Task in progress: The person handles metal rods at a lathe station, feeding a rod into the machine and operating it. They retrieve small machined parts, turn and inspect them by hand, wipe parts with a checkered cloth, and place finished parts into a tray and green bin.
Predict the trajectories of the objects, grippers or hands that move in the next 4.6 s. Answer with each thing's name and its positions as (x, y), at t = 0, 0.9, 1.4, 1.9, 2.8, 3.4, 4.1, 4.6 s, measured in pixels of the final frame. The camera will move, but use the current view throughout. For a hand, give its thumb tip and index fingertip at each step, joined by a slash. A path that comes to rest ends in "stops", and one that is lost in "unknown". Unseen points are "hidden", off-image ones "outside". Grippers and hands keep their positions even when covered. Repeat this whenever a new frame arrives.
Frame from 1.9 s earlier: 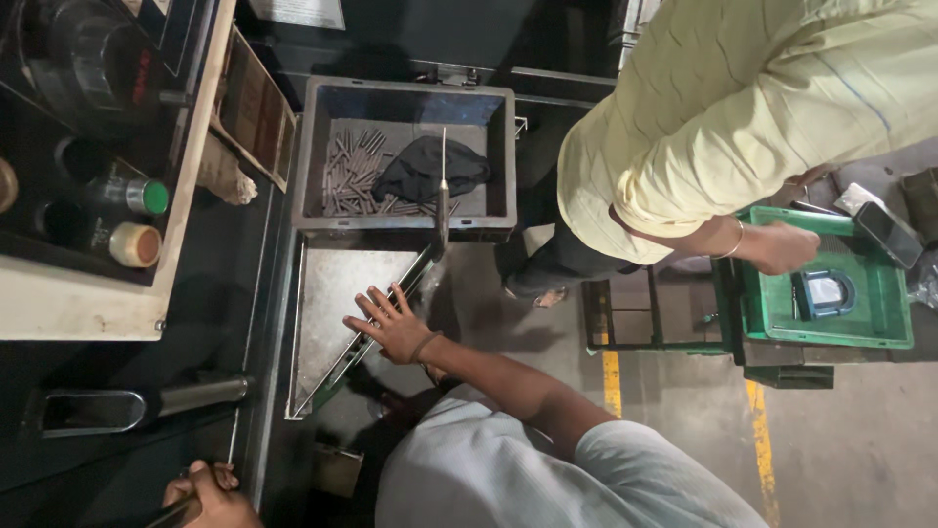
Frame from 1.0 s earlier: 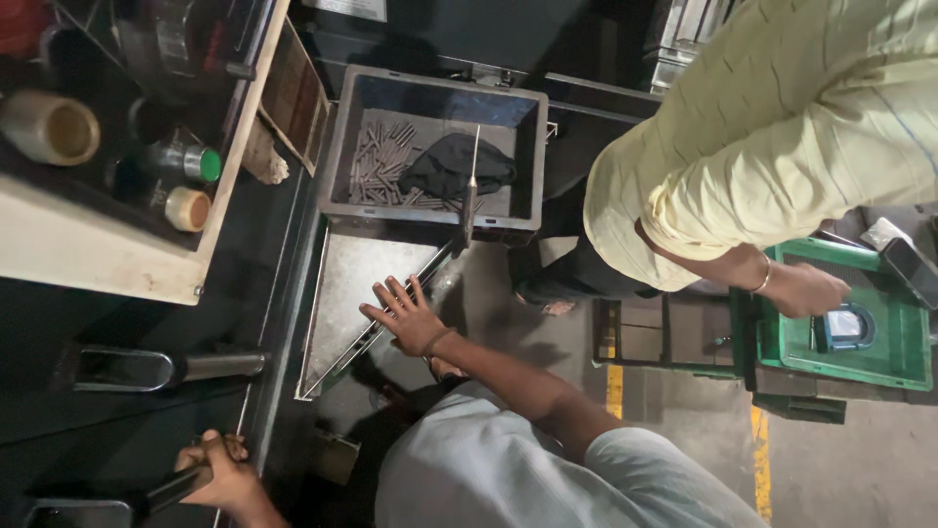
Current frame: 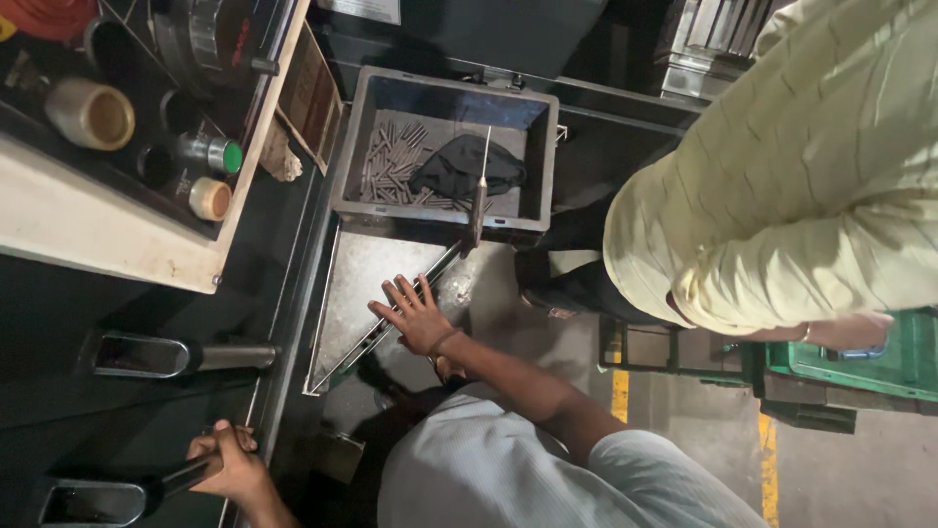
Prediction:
left hand: (227, 422)/(226, 445) (226, 420)/(229, 447) (230, 418)/(229, 438) (280, 482)/(243, 476) outside outside outside outside
right hand: (401, 342)/(371, 302) (400, 337)/(372, 300) (400, 333)/(373, 299) (399, 322)/(374, 301) (277, 447)/(238, 434) (375, 461)/(349, 448) outside outside

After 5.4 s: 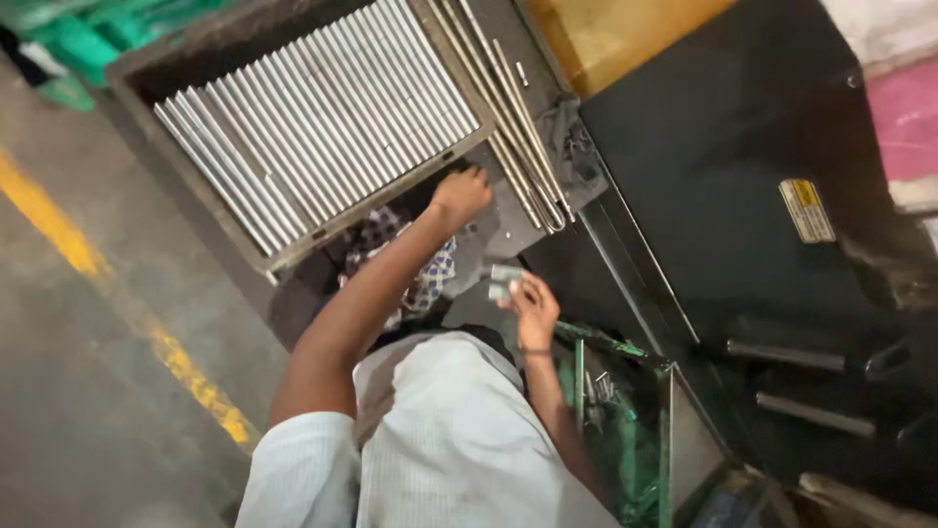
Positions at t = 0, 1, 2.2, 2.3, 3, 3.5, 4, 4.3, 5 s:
small flat metal gauge: (504, 283) (574, 264) (554, 291) (558, 295) (529, 296) (519, 301) (510, 249) (493, 231) (492, 230)
short steel pin: hidden (521, 247) (528, 278) (527, 274) (505, 262) (508, 272) (364, 204) (248, 149) hidden
left hand: (476, 200)/(479, 192) (496, 251)/(532, 237) (519, 291)/(537, 259) (515, 285)/(535, 252) (497, 290)/(508, 254) (494, 298)/(502, 260) (359, 217)/(353, 194) (235, 127)/(231, 140) (278, 147)/(258, 139)
right hand: (512, 280)/(519, 266) (571, 281)/(600, 259) (549, 299)/(571, 275) (565, 303)/(589, 282) (532, 305)/(549, 281) (529, 306)/(547, 284) (528, 254)/(542, 236) (499, 221)/(509, 212) (499, 219)/(506, 212)

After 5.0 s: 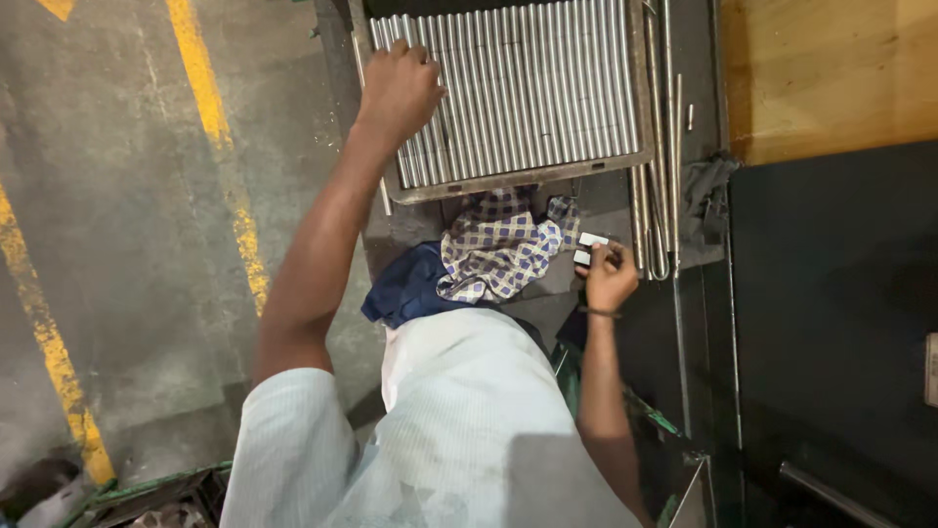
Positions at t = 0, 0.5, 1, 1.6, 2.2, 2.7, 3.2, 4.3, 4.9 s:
blue and white checkered cloth: (498, 252) (498, 252) (505, 269) (550, 289) (534, 258) (608, 269) (662, 296) (666, 245) (537, 214)
small flat metal gauge: (591, 249) (599, 230) (595, 238) stops
left hand: (440, 94)/(427, 80) (441, 89)/(424, 71) (510, 254)/(495, 226) (555, 256)/(561, 248) (526, 214)/(551, 199) (617, 304)/(615, 311) (653, 317)/(668, 304) (629, 259)/(633, 250) (580, 238)/(566, 207)
right hand: (597, 242)/(606, 239) (607, 226)/(623, 226) (519, 243)/(515, 229) (553, 257)/(536, 238) (535, 282)/(541, 235) (613, 286)/(600, 252) (701, 260)/(730, 228) (611, 216)/(635, 260) (557, 251)/(555, 223)

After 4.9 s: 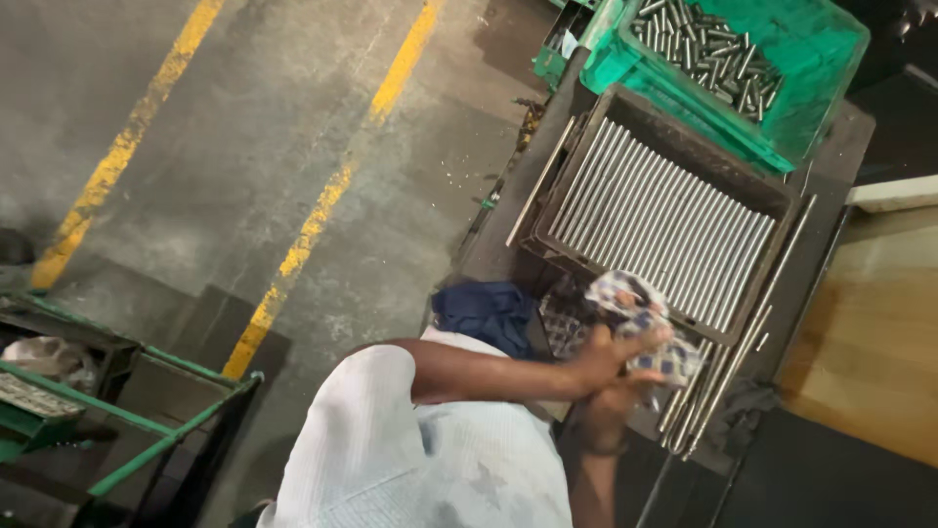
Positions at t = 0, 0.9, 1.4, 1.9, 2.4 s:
blue and white checkered cloth: (639, 323) (590, 352) (560, 331) (560, 331) hidden
left hand: (661, 364)/(660, 334) (567, 324)/(566, 319) (570, 422)/(596, 404) outside outside
right hand: (620, 366)/(624, 346) (581, 384)/(587, 370) outside unknown

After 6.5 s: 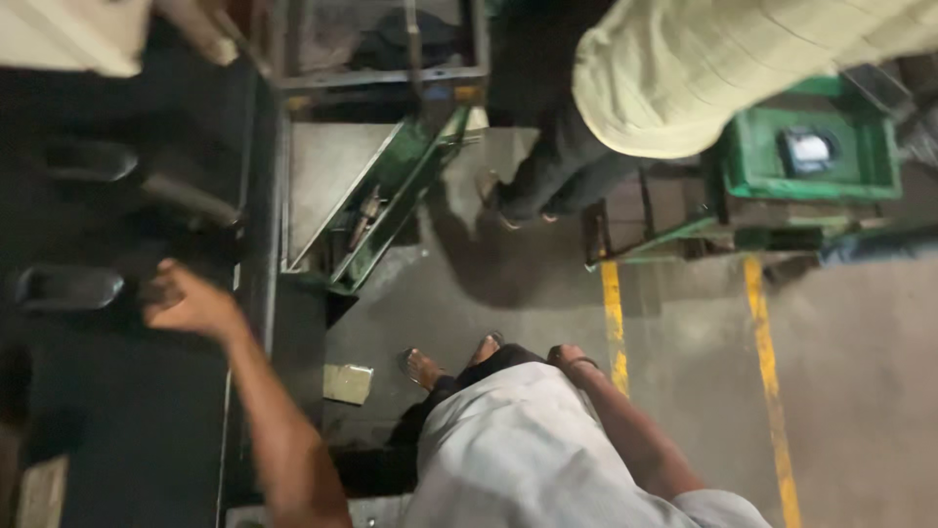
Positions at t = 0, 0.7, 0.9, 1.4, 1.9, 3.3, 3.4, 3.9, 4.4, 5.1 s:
left hand: (157, 250)/(137, 278) (171, 253)/(184, 271) (176, 259)/(198, 282) (187, 271)/(195, 295) (191, 265)/(198, 291) (197, 262)/(207, 281) (196, 260)/(204, 282) (200, 255)/(213, 278) (192, 260)/(200, 283) (187, 270)/(189, 288)
right hand: (543, 354)/(548, 353) (466, 204)/(476, 199) (438, 177)/(447, 173) (421, 185)/(434, 185) (414, 182)/(423, 179) (440, 167)/(453, 170) (439, 176)/(446, 177) (425, 172)/(428, 172) (389, 177)/(397, 175) (383, 183)/(394, 178)

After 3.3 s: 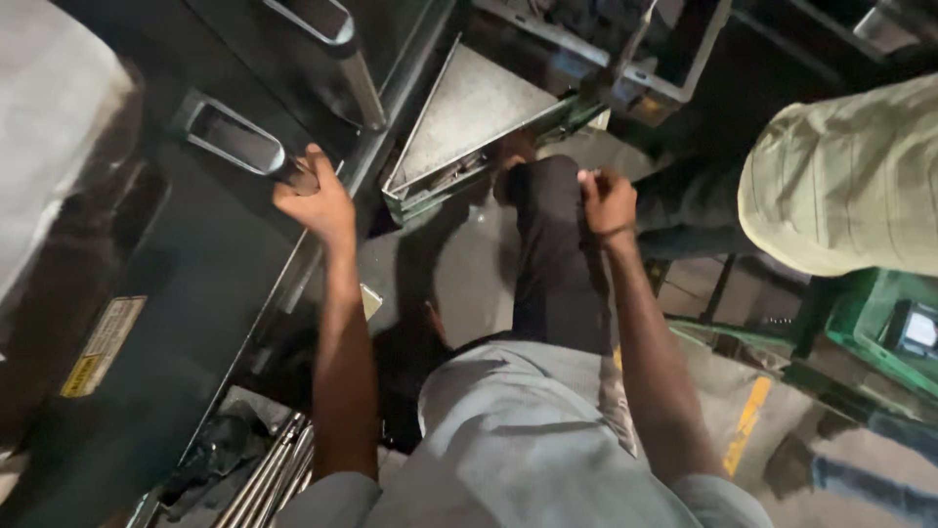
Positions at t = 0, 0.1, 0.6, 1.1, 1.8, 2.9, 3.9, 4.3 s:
left hand: (313, 146)/(311, 167) (313, 143)/(308, 167) (316, 137)/(315, 166) (306, 138)/(300, 162) (296, 145)/(287, 161) (301, 135)/(288, 163) (318, 130)/(306, 147) (320, 137)/(318, 152)
right hand: (581, 171)/(588, 178) (575, 180)/(580, 183) (563, 168)/(564, 168) (526, 154)/(534, 155) (522, 159)/(533, 159) (576, 171)/(578, 166) (577, 214)/(588, 201) (581, 207)/(596, 201)

